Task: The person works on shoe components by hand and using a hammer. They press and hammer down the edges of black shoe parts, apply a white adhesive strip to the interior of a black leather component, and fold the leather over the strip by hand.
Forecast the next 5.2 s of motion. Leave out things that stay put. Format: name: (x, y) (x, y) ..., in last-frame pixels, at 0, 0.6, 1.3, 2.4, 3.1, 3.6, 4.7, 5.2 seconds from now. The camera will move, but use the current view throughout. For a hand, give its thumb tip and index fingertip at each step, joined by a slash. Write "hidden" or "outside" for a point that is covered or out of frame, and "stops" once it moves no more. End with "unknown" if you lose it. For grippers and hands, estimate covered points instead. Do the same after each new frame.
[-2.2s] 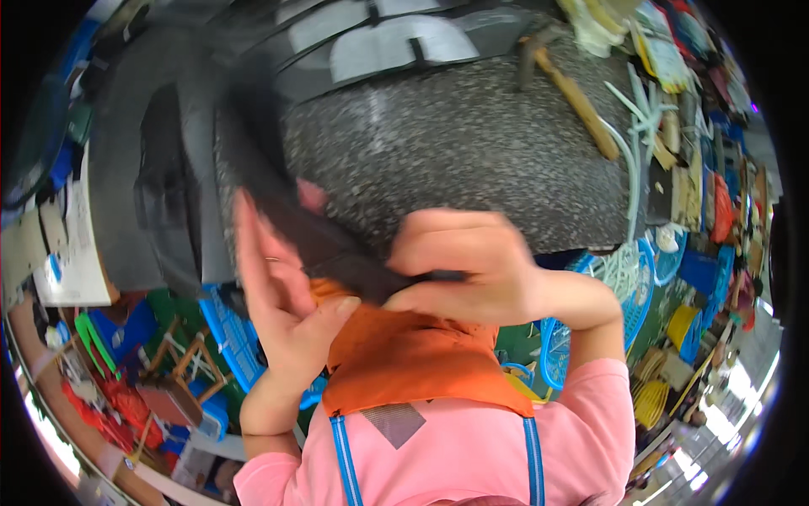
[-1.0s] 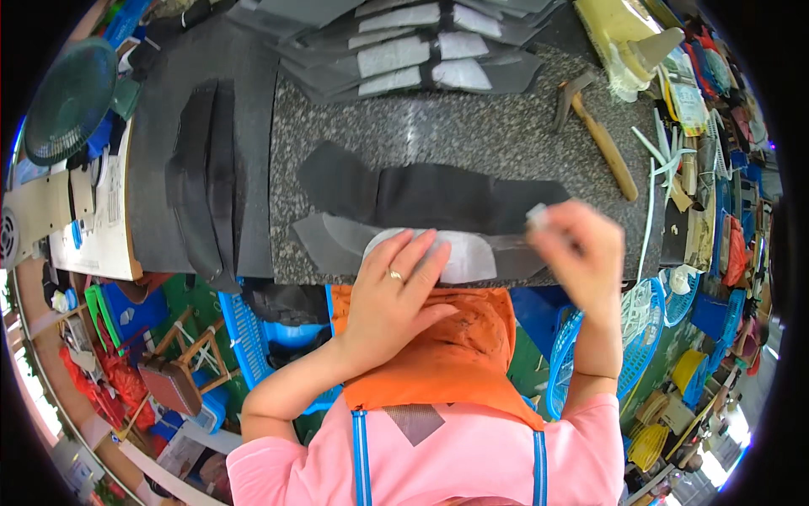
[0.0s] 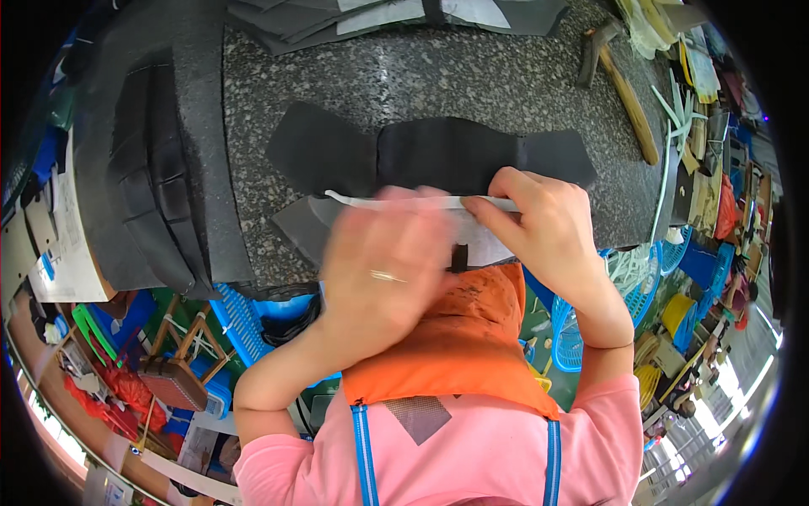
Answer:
black leather shoe piece: (432, 190) (441, 189) (445, 235) (451, 232) (462, 211) (459, 218) (429, 225) (370, 199)
left hand: (420, 260)/(421, 212) (445, 263)/(453, 229) (359, 263)/(363, 238) (475, 238)/(495, 212) (483, 248)/(497, 228) (456, 260)/(472, 231) (330, 280)/(273, 204) (353, 252)/(333, 188)
right hand: (485, 204)/(505, 204) (532, 196)/(573, 195) (450, 281)/(436, 262) (546, 234)/(537, 188) (546, 205)/(559, 185) (501, 273)/(509, 221) (485, 269)/(487, 256) (455, 222)/(427, 235)

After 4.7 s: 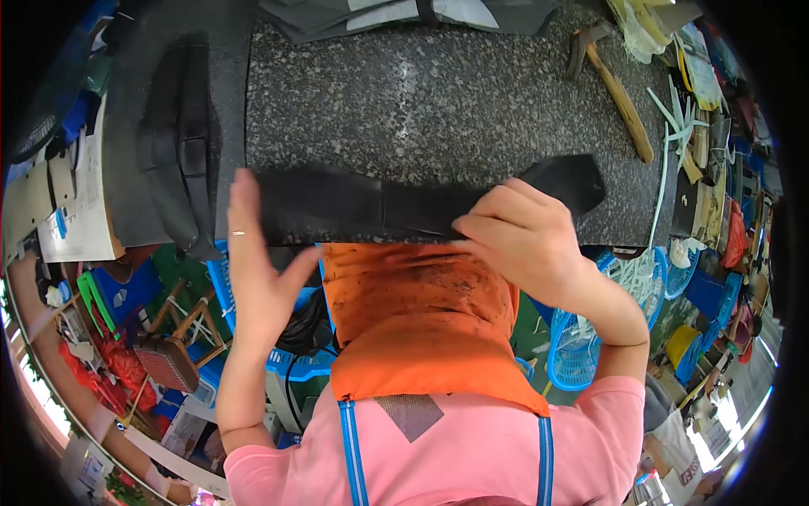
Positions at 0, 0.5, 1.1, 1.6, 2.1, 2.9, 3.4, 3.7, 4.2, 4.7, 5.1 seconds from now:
black leather shoe piece: (420, 209) (363, 173) (171, 143) stops
black leather shoe piece: hidden hidden outside hidden (428, 169) (418, 173) (424, 176) (422, 176) (414, 223) (423, 214) (436, 204)
white adhesive strip: (662, 183) (662, 183) (658, 132) (643, 125) (457, 258) (420, 187) (448, 184) (430, 189) (480, 188) (537, 189) (535, 191)
left hand: (323, 256)/(277, 174) (337, 209)/(327, 156) unknown
right hand: (471, 252)/(471, 234) (434, 190)/(410, 204) (657, 137)/(663, 141) (638, 131)/(641, 133) (450, 266)/(456, 247) (472, 178)/(493, 179) (531, 175)/(545, 178) (529, 165)/(551, 144) (419, 252)/(401, 228) (433, 269)/(409, 239) (474, 281)/(458, 240)

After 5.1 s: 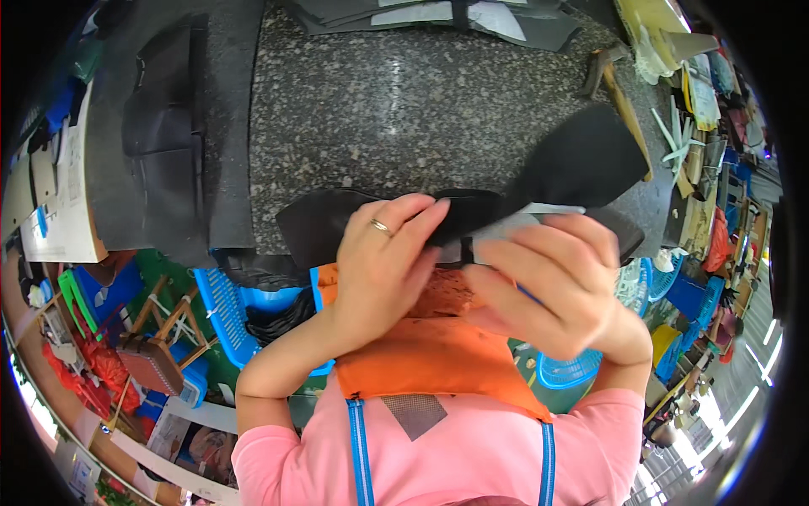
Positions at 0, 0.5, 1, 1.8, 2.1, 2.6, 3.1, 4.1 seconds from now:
black leather shoe piece: (458, 218) (456, 216) (471, 214) (468, 215) (463, 217) (451, 227) (417, 232) (164, 136)
left hand: (424, 258)/(440, 201) (477, 244)/(500, 221) (481, 248)/(497, 233) (447, 235)/(448, 221) (452, 240)/(447, 231) (431, 277)/(447, 251) (325, 257)/(266, 176) unknown
right hand: (491, 295)/(481, 256) (546, 243)/(541, 208) (552, 218)/(561, 194) (482, 251)/(487, 234) (487, 265)/(479, 249) (482, 267)/(479, 249) (477, 276)/(478, 259) (595, 177)/(594, 172)

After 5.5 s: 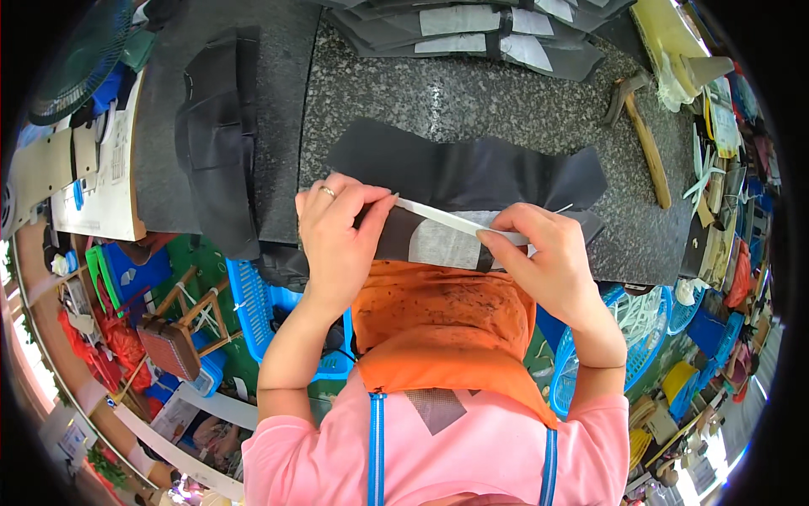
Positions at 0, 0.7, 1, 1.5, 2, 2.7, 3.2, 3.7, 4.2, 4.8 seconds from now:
black leather shoe piece: (458, 202) (461, 210) (469, 211) (469, 207) (464, 209) (473, 242) (486, 244) (489, 239) (488, 231) (488, 226)
white adhesive strip: (449, 220) (456, 218) (476, 216) (478, 214) (463, 216) (576, 223) (576, 228) (572, 190) hidden hidden
left hand: (386, 205)/(380, 198) (473, 277)/(489, 236) (480, 271)/(509, 219) (474, 255)/(507, 220) (472, 264)/(479, 244) (381, 239)/(381, 189) (434, 282)/(452, 211) (517, 235)/(530, 211) (497, 265)/(518, 242) (500, 270)/(523, 250)
right hand: (486, 238)/(501, 232) (526, 219)/(541, 222) (558, 220)/(564, 219) (555, 221)/(570, 227) (535, 201)/(547, 141) (475, 287)/(455, 256) (465, 284)/(454, 259) (559, 255)/(556, 210) (565, 223)/(578, 202) (553, 258)/(569, 217)

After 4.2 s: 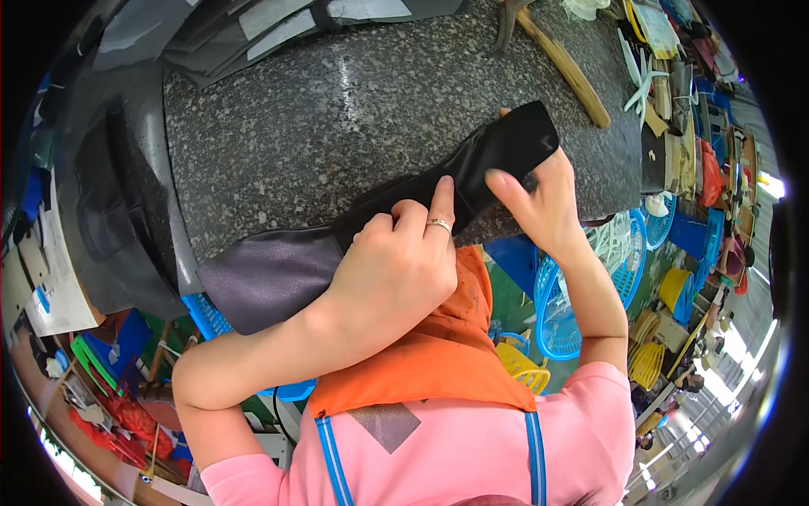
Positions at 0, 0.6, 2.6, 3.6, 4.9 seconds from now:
black leather shoe piece: (392, 215) (388, 211) (393, 223) (393, 228) (349, 213)
left hand: (414, 249)/(430, 216) (416, 255)/(435, 225) (378, 275)/(388, 243) (381, 274)/(384, 263) (365, 277)/(362, 214)
right hand: (481, 178)/(492, 150) (478, 221)/(482, 172) (427, 264)/(420, 252) (434, 268)/(425, 254) (405, 244)/(405, 241)

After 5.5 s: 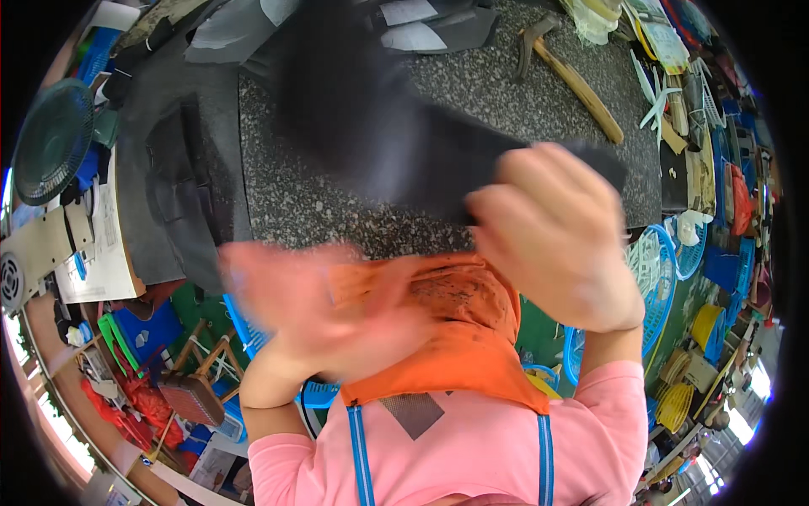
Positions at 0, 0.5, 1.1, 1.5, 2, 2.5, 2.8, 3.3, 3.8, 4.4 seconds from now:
black leather shoe piece: (423, 152) (416, 209) (414, 207) (417, 208) (413, 205) (416, 202) (417, 205) (408, 209) (363, 213) (163, 179)
left hand: (403, 238)/(361, 174) (411, 258)/(417, 224) (419, 229)/(419, 221) (414, 203)/(417, 197) (417, 222)/(417, 211) (420, 236)/(421, 225) (402, 254)/(419, 235) (387, 271)/(399, 243) (365, 237)/(379, 200) (323, 23)/outside
right hand: (478, 235)/(503, 218) (454, 229)/(452, 221) (451, 218)/(449, 205) (457, 243)/(445, 227) (466, 247)/(452, 230) (468, 255)/(447, 218) (455, 251)/(441, 225) (451, 253)/(445, 239) (410, 215)/(393, 214) (420, 227)/(415, 220)

